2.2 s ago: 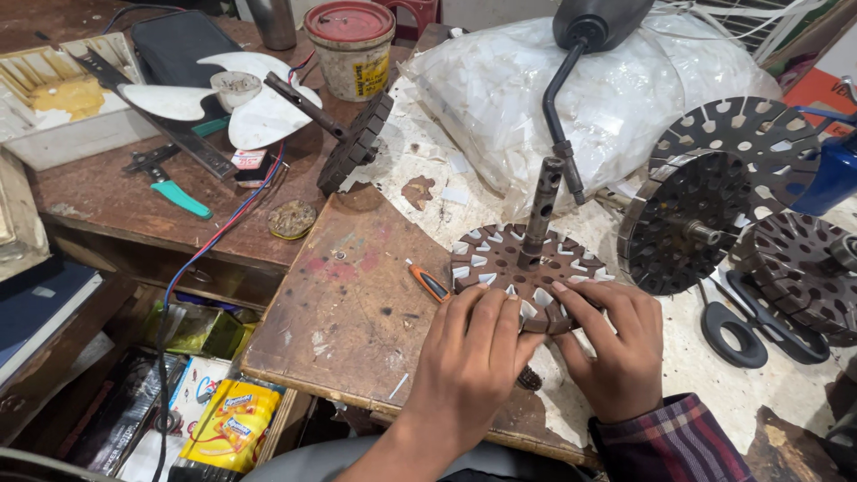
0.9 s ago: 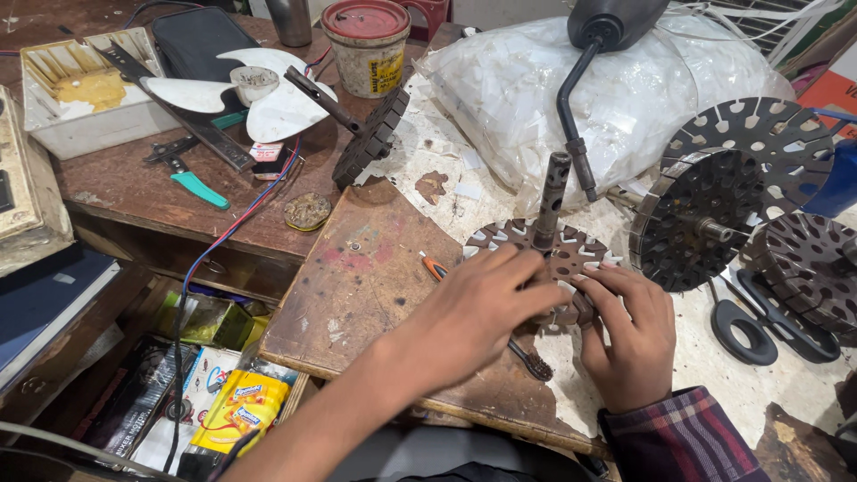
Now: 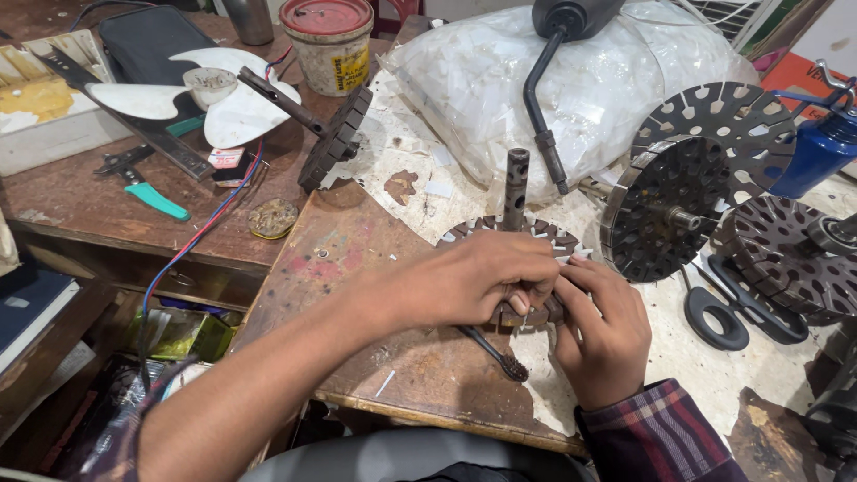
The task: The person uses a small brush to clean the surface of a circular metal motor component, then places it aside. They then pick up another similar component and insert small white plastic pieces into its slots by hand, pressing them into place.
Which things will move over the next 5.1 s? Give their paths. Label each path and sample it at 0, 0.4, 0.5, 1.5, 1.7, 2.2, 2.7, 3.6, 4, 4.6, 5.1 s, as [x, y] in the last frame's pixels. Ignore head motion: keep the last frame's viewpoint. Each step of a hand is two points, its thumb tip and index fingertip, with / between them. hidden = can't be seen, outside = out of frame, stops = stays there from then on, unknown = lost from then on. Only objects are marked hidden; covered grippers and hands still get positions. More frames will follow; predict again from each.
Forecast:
left hand: [530, 303]/[532, 285] [533, 306]/[542, 295] [535, 309]/[542, 296] [533, 301]/[540, 301] [515, 299]/[536, 302] [508, 332]/[534, 314] [507, 342]/[534, 301] [519, 334]/[545, 297] [509, 333]/[531, 291] [514, 339]/[526, 304] [497, 333]/[534, 305]

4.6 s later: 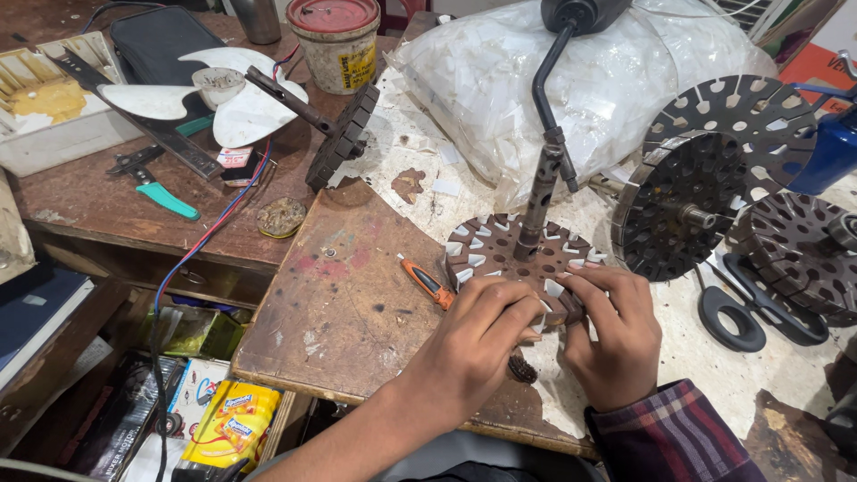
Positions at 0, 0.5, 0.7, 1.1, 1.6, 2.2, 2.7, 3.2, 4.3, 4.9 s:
left hand: [524, 338]/[536, 302] [507, 332]/[544, 303] [509, 327]/[546, 301] [504, 326]/[547, 292] [530, 326]/[531, 285] [535, 342]/[513, 341] [499, 354]/[487, 311] [486, 348]/[485, 306] [503, 341]/[493, 332] [519, 335]/[502, 335]
right hand: [585, 315]/[564, 274] [590, 317]/[568, 275] [591, 318]/[568, 276] [588, 315]/[566, 274] [584, 309]/[566, 268] [579, 308]/[567, 270] [568, 318]/[565, 284] [556, 319]/[561, 288] [553, 320]/[566, 301] [559, 315]/[564, 285]

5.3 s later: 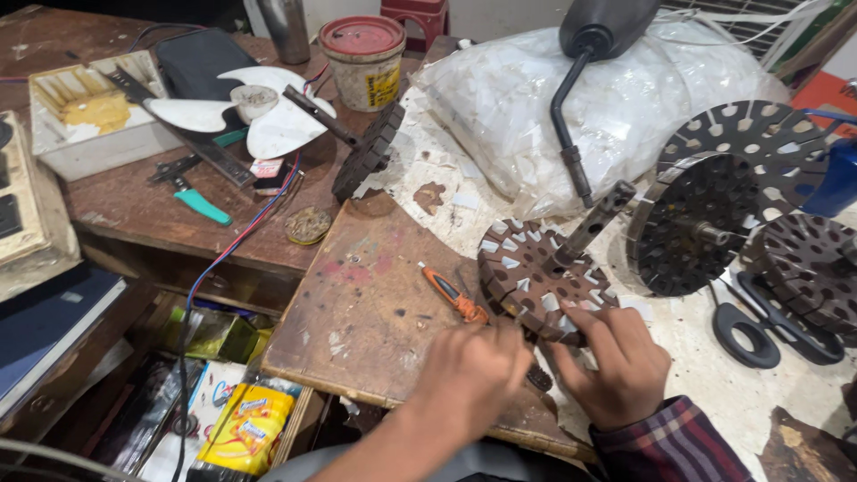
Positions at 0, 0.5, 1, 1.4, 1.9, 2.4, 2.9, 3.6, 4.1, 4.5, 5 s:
round slotted brown motor stator with shaft and white inserts: [548, 276] [549, 275] [549, 276] [544, 278] [541, 275] [542, 273] [539, 270] [530, 274] stops
small white plastic insert piece: hidden hidden [495, 305] [485, 315] [448, 257] stops
left hand: [519, 351]/[506, 353] [504, 346]/[490, 342] [479, 333]/[477, 297] [484, 334]/[467, 300] [520, 345]/[545, 251] [549, 329]/[577, 313] [537, 309]/[554, 295] [526, 315]/[536, 307] [520, 316]/[539, 313] [532, 325]/[546, 319] [531, 333]/[565, 321]
right hand: [559, 339]/[572, 310] [551, 346]/[567, 316] [553, 342]/[570, 309] [551, 341]/[575, 302] [555, 331]/[572, 295] [559, 334]/[581, 309] [556, 331]/[575, 293] [567, 332]/[568, 292] [568, 334]/[567, 295] [570, 339]/[570, 302] [565, 340]/[573, 308]

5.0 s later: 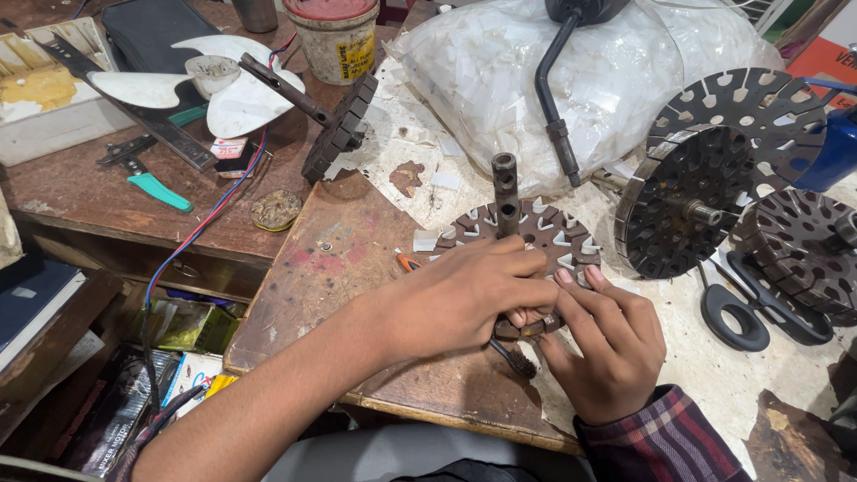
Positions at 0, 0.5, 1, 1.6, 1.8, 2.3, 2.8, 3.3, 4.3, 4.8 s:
left hand: [516, 314]/[550, 302] [506, 323]/[542, 310] [499, 323]/[528, 316] [501, 324]/[529, 305] [500, 323]/[526, 307] [508, 358]/[509, 314] [515, 345]/[518, 308] [480, 337]/[516, 303] [502, 330]/[531, 293] [508, 323]/[539, 301]
right hand: [550, 320]/[558, 288] [530, 334]/[549, 296] [540, 327]/[552, 299] [537, 321]/[552, 296] [535, 322]/[551, 295] [538, 319]/[551, 288] [544, 311]/[555, 284] [545, 310]/[554, 282] [566, 290]/[568, 273] [570, 289]/[572, 274]

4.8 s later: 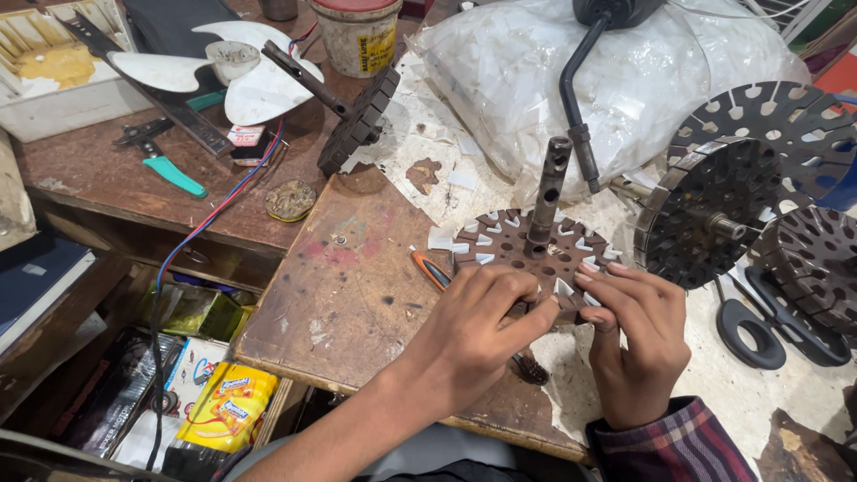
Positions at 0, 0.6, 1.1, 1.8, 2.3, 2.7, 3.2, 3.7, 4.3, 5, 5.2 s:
left hand: [516, 325]/[550, 305] [521, 321]/[552, 304] [521, 321]/[551, 294] [511, 315]/[551, 298] [507, 321]/[544, 297] [541, 349]/[495, 350] [552, 328]/[515, 337] [539, 327]/[522, 338] [536, 328]/[526, 341] [544, 327]/[514, 336] [532, 336]/[518, 335]
right hand: [581, 295]/[584, 280] [576, 303]/[584, 285] [578, 297]/[585, 281] [574, 298]/[582, 280] [572, 299]/[579, 281] [568, 294]/[573, 277] [572, 293]/[577, 277] [548, 320]/[569, 273] [543, 316]/[560, 272] stops

